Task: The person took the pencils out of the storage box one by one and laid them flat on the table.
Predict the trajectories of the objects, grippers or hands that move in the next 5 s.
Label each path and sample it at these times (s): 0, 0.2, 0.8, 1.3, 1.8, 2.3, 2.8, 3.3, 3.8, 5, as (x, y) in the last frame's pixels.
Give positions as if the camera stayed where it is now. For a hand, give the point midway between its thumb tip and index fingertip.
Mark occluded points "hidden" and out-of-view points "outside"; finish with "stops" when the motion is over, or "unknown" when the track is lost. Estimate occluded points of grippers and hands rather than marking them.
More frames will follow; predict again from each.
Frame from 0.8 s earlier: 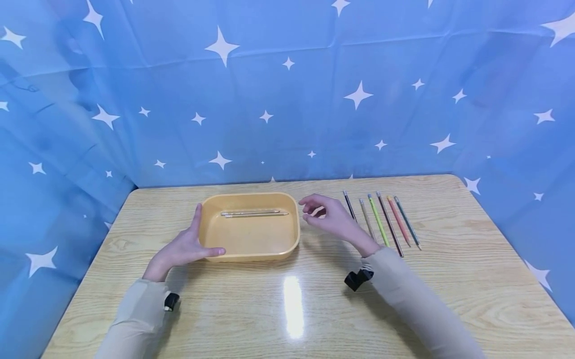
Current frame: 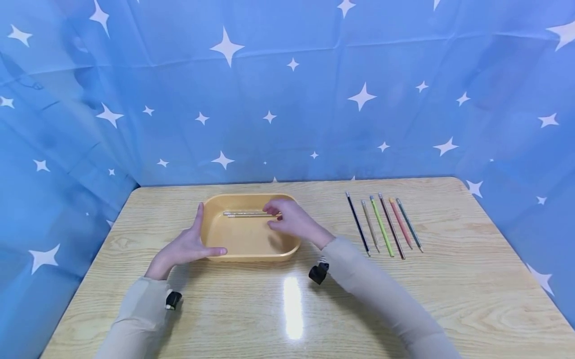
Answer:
light wooden pencil: (258, 215) (258, 215) (258, 216) (259, 226) (259, 227) (260, 228) (262, 215) (263, 219) (277, 209) (331, 214)
right hand: (272, 218) (269, 218) (264, 220) (267, 223) (271, 228) (263, 227) (264, 214) (266, 217) (285, 210) (336, 211)

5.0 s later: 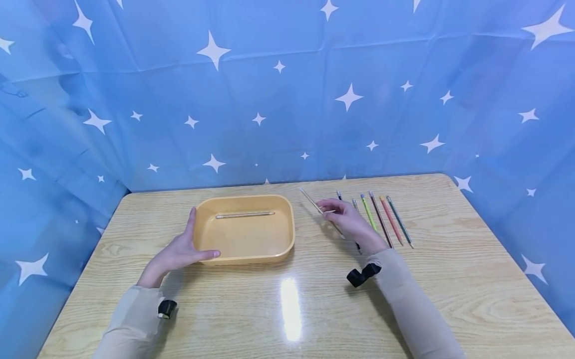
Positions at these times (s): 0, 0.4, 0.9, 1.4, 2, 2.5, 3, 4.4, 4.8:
light wooden pencil: (323, 213) (335, 217) (341, 220) stops
right hand: (328, 210) (340, 211) (348, 216) (346, 217) (342, 217) (333, 216) (317, 212) (270, 217) (260, 216)

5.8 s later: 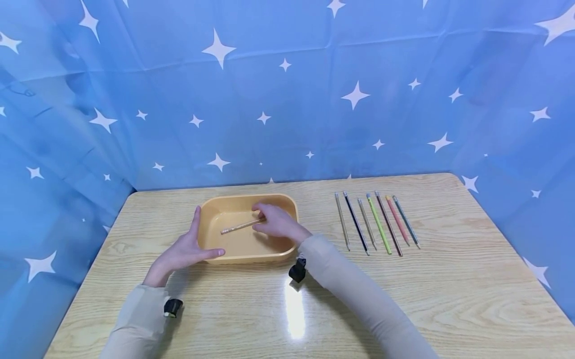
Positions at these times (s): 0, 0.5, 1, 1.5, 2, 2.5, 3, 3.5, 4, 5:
light wooden pencil: (249, 224) (253, 231) (256, 230) (256, 230) (257, 222) (266, 217) (282, 212) (300, 211) (323, 216) (335, 219)
right hand: (259, 218) (264, 224) (266, 230) (261, 230) (260, 222) (269, 216) (286, 211) (304, 209) (328, 211) (341, 215)

